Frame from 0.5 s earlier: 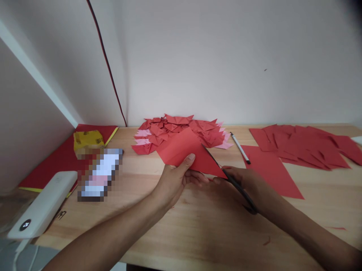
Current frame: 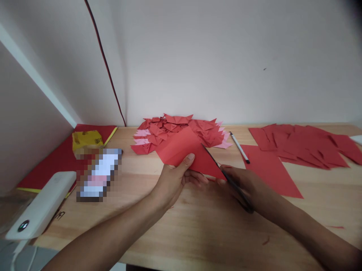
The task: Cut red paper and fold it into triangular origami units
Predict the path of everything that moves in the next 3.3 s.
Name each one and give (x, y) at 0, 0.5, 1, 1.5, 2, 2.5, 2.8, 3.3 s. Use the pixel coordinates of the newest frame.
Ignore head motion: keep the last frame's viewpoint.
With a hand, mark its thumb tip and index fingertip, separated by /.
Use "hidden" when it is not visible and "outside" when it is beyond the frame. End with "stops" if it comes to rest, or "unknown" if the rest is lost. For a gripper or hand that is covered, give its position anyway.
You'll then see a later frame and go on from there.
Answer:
black scissors: (231, 181) (232, 181) (233, 181) (232, 182) (232, 180) (231, 179) (233, 182) (230, 192)
left hand: (195, 155)/(201, 165) (197, 158)/(205, 164) (198, 159)/(205, 170) (198, 158)/(206, 166) (197, 158)/(200, 160) (191, 153)/(193, 150) (190, 152)/(190, 150) (191, 154)/(193, 156)

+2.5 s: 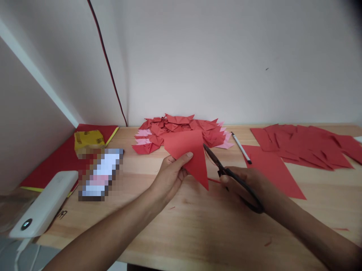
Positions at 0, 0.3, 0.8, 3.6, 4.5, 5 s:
black scissors: (233, 179) (234, 182) (232, 192) (237, 187) (235, 186) (234, 188)
left hand: (193, 153)/(194, 150) (191, 152)/(192, 150) (193, 154)/(195, 156) (195, 160)/(202, 158) stops
right hand: (218, 179)/(233, 190) (224, 182)/(234, 197) (223, 185)/(223, 199) (224, 190)/(233, 201) (220, 189)/(235, 198) (221, 192)/(230, 200)

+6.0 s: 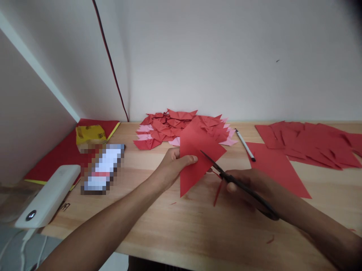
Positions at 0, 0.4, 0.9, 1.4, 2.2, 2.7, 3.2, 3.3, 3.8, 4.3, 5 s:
red paper folded into a triangle: (197, 155) (197, 155) (197, 155) (200, 157) (200, 158) (200, 158) (202, 158) (202, 158) (203, 160) (206, 162) (205, 163)
left hand: (200, 159)/(200, 160) (199, 158)/(203, 157) (200, 159)/(207, 158) (202, 163)/(209, 161) (202, 162)/(209, 161) (197, 150)/(198, 159) (198, 151)/(202, 156) (197, 151)/(202, 156) (199, 152)/(203, 158) (202, 155)/(205, 163) (202, 156)/(206, 163)
right hand: (222, 185)/(231, 197) (221, 186)/(235, 197) (222, 189)/(231, 199) (222, 187)/(226, 196) (219, 186)/(230, 195) (220, 186)/(237, 194) (222, 187)/(225, 199) (222, 187)/(224, 199) (225, 191)/(223, 198) (221, 188)/(225, 198) (221, 187)/(223, 194)

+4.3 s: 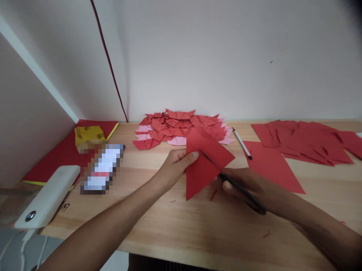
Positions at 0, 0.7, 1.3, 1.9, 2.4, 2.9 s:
red paper folded into a triangle: (204, 160) (203, 161) (204, 163) (206, 165) (208, 169) (208, 169)
left hand: (200, 153)/(203, 161) (200, 154)/(204, 161) (201, 154)/(202, 164) (204, 156)/(208, 162) (207, 161)/(213, 167) (206, 160)/(211, 167)
right hand: (218, 184)/(223, 194) (218, 184)/(221, 191) (221, 187)/(220, 195) (225, 189)/(218, 196) (221, 191)/(238, 196) (219, 188)/(240, 200)

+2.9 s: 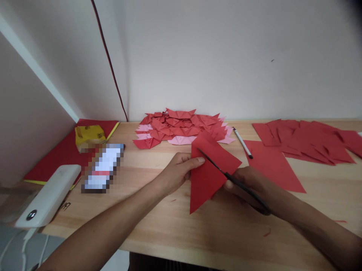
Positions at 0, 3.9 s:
red paper folded into a triangle: (208, 169) (188, 161)
left hand: (207, 159)/(211, 166) (178, 140)/(173, 149)

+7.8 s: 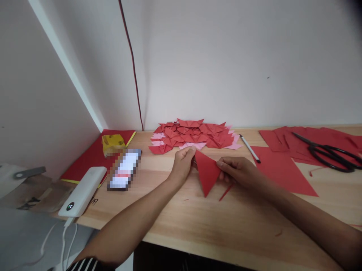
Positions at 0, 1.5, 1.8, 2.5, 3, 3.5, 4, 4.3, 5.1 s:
red paper folded into a triangle: (206, 171) (212, 156) (211, 156) (211, 157) (217, 161) (218, 159) (218, 158) (214, 156) (210, 153)
left hand: (197, 147)/(197, 159) (214, 162)/(217, 158) (214, 161)/(217, 163) (212, 160)/(215, 164) (214, 164)/(216, 164) (215, 164)/(216, 161) (217, 164)/(215, 168) (215, 162)/(212, 167) (210, 158)/(211, 161)
right hand: (216, 163)/(222, 177) (220, 156)/(223, 164) (220, 158)/(222, 166) (218, 158)/(218, 157) (215, 168)/(217, 171) (216, 168)/(217, 173) (218, 167)/(218, 170) (218, 165)/(218, 161) (223, 157)/(227, 160)

